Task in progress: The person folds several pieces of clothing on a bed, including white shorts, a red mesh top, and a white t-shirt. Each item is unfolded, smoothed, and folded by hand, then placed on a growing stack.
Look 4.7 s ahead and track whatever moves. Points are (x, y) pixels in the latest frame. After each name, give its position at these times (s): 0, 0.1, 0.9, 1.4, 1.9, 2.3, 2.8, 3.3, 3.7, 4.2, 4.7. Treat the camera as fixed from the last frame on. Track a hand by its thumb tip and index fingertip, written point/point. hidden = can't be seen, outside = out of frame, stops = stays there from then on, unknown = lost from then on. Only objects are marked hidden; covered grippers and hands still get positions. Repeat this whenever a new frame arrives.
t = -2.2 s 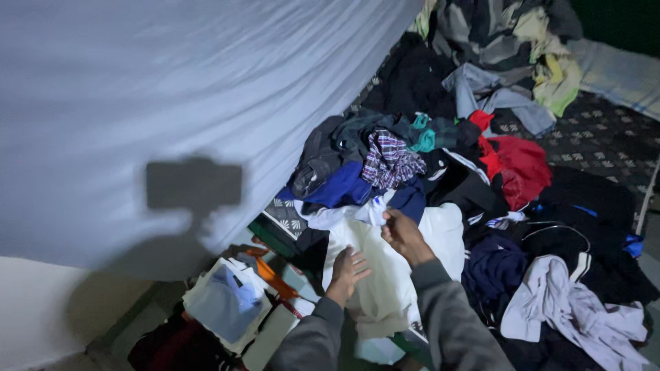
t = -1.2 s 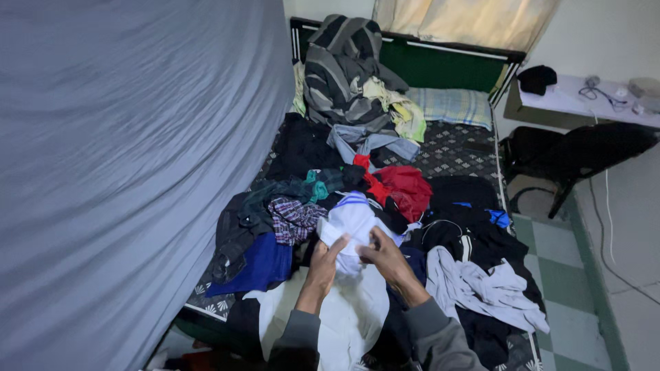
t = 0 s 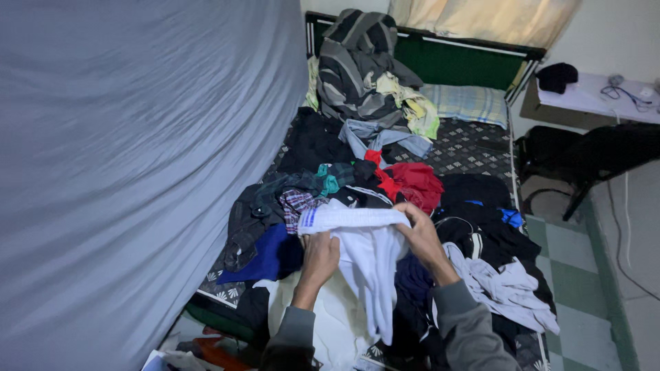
white shorts with blue stripes: (363, 253) (361, 253) (365, 241) (338, 272) (360, 277) (338, 220) (341, 270) (356, 252) (356, 260) (335, 246) (350, 214)
left hand: (333, 239)/(330, 224) (330, 233)/(327, 224) (363, 229)/(369, 229) (331, 227)/(327, 229) (351, 240)/(342, 234) (332, 231)/(326, 225) (335, 207)/(341, 206) (370, 254)/(373, 239) (350, 240)/(351, 227) (278, 221)/(277, 214) (307, 169)/(320, 148)
right hand: (393, 226)/(390, 216) (390, 224)/(387, 214) (347, 271)/(336, 264) (352, 239)/(344, 248) (353, 220)/(352, 224) (363, 211)/(358, 213) (343, 253)/(338, 254) (336, 256)/(331, 252) (331, 263)/(324, 256) (422, 205)/(419, 197) (407, 178)/(410, 161)

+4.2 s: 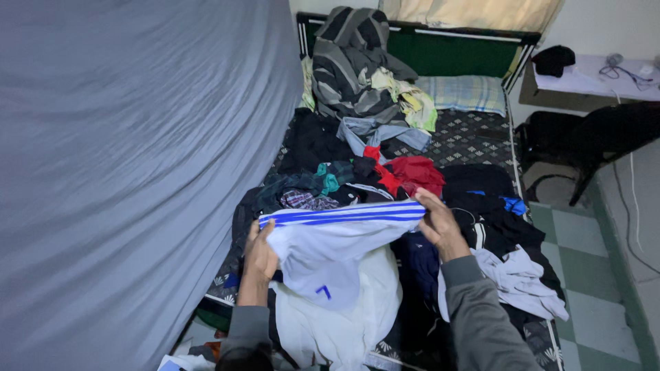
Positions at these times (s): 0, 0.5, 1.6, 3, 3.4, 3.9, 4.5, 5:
white shorts with blue stripes: (332, 245) (341, 213) (350, 223) (344, 209) (349, 191) (343, 226) (349, 219) (350, 214)
left hand: (273, 224)/(273, 217) (294, 171)/(307, 149) (292, 196)/(292, 181) (303, 198)/(297, 187) (304, 176)/(288, 171) (301, 176)/(284, 178) (302, 197)/(302, 191) (300, 179)/(303, 181)
right hand: (417, 198)/(414, 191) (397, 173)/(399, 156) (401, 149)/(395, 156) (395, 185)/(391, 166) (389, 175)/(404, 168) (402, 172)/(413, 166) (403, 174)/(400, 160) (398, 161)/(396, 157)

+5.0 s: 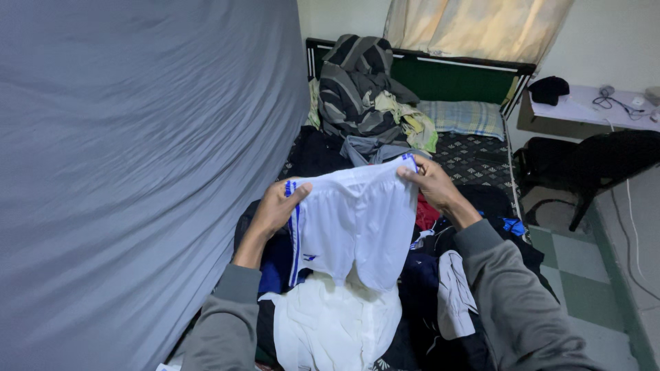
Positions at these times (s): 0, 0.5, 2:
white shorts with blue stripes: (354, 224) (348, 212) (363, 159)
left hand: (307, 189)/(310, 191) (288, 171)/(285, 174) (294, 112)/(293, 109)
right hand: (400, 174)/(397, 170) (412, 153)/(416, 153) (421, 96)/(426, 84)

